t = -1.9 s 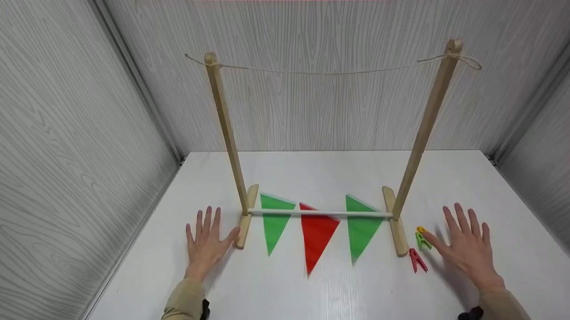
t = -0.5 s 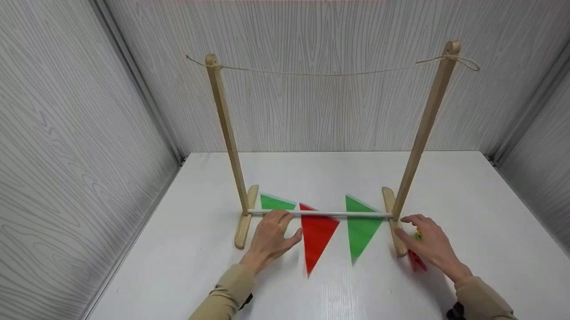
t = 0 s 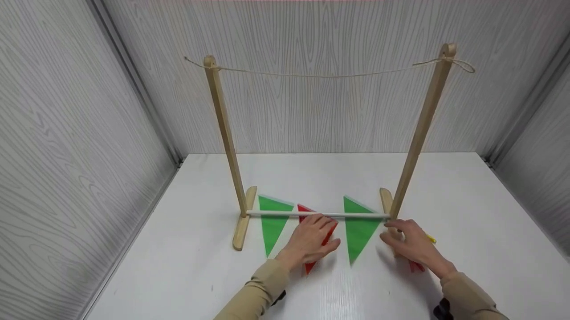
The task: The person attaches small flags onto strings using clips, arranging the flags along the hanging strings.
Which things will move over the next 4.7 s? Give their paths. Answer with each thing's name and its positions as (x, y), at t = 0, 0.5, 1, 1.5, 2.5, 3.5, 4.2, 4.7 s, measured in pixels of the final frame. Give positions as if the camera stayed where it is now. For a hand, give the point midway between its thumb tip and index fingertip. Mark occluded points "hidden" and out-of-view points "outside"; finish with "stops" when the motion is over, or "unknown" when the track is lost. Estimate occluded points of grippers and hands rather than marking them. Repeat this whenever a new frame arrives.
green triangular flag: (359, 228) (359, 228) (359, 233) (359, 238) (358, 241) (372, 247) stops
left hand: (334, 226) (348, 241) (348, 246) (348, 250) (345, 254) (340, 239) (331, 215) (337, 223)
right hand: (379, 226) (372, 226) (371, 226) (372, 226) (374, 228) (382, 225) (370, 220) (367, 223)

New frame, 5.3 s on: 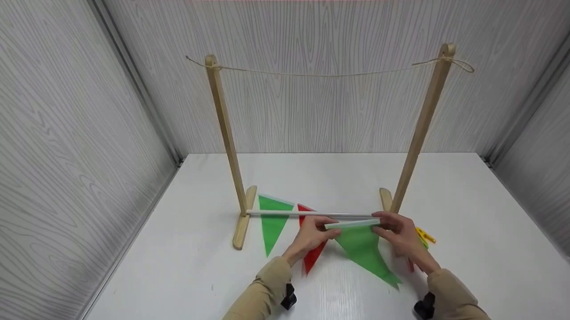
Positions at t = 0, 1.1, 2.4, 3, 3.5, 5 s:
green triangular flag: (366, 246) (361, 239) (361, 240) (361, 240) (362, 240) (362, 219)
yellow clothespin: (427, 236) (427, 236) (423, 232) (424, 232) (426, 233) (431, 200)
left hand: (336, 224) (330, 221) (331, 223) (331, 223) (331, 223) (331, 206)
right hand: (369, 219) (431, 217) (423, 228) (424, 228) (425, 232) (436, 194)

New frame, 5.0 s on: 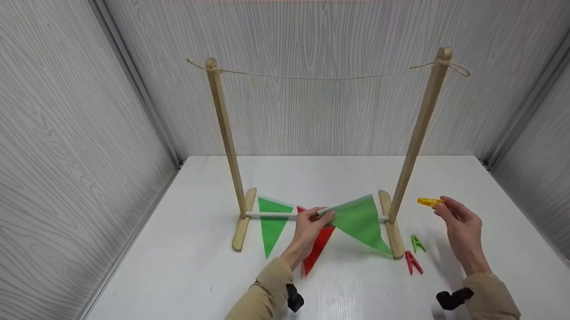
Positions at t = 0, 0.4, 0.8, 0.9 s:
green triangular flag: (361, 220) (358, 213) (356, 204) (357, 200)
yellow clothespin: (429, 202) (431, 187) (442, 161) (443, 154)
left hand: (330, 208) (329, 197) (330, 181) (330, 177)
right hand: (434, 197) (439, 181) (449, 154) (451, 147)

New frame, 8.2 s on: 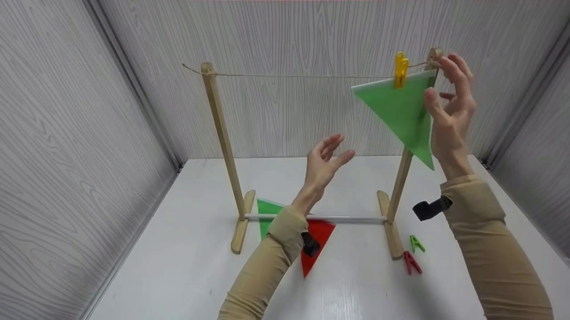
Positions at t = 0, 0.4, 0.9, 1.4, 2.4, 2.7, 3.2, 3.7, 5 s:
red triangular flag: (318, 237) (318, 237) (318, 237) (315, 239) (321, 247) (321, 247) (321, 247) (322, 246) (333, 246)
left hand: (342, 141) (326, 185) (315, 212) (312, 224) (313, 238) (311, 239) (311, 238) (312, 229) (297, 218)
right hand: (428, 71) (425, 119) (405, 175) (362, 206) (338, 223) (334, 225) (333, 226) (335, 225) (341, 225)

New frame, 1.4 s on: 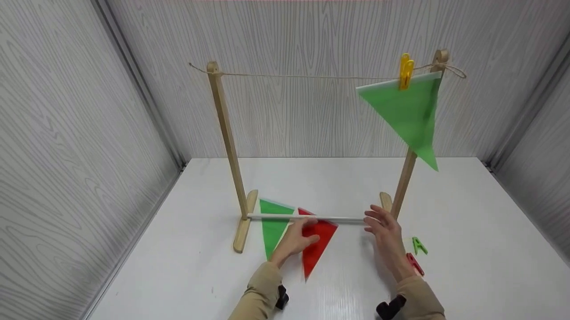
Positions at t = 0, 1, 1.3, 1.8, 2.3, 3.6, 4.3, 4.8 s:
red triangular flag: (317, 239) (323, 247) (323, 247) (323, 247) (324, 246) (335, 246) stops
left hand: (315, 224) (315, 239) (313, 239) (313, 238) (314, 229) (299, 218) (304, 224) (304, 224)
right hand: (365, 207) (340, 224) (337, 226) (335, 226) (337, 225) (343, 226) (339, 224) (340, 221)

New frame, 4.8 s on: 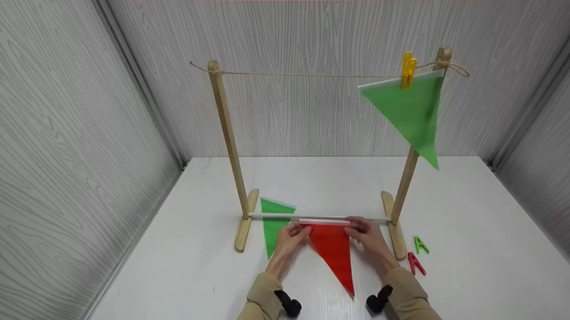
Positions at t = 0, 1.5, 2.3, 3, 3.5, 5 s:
right hand: (342, 220) (346, 216) (417, 224) (415, 240) (414, 242) (421, 236)

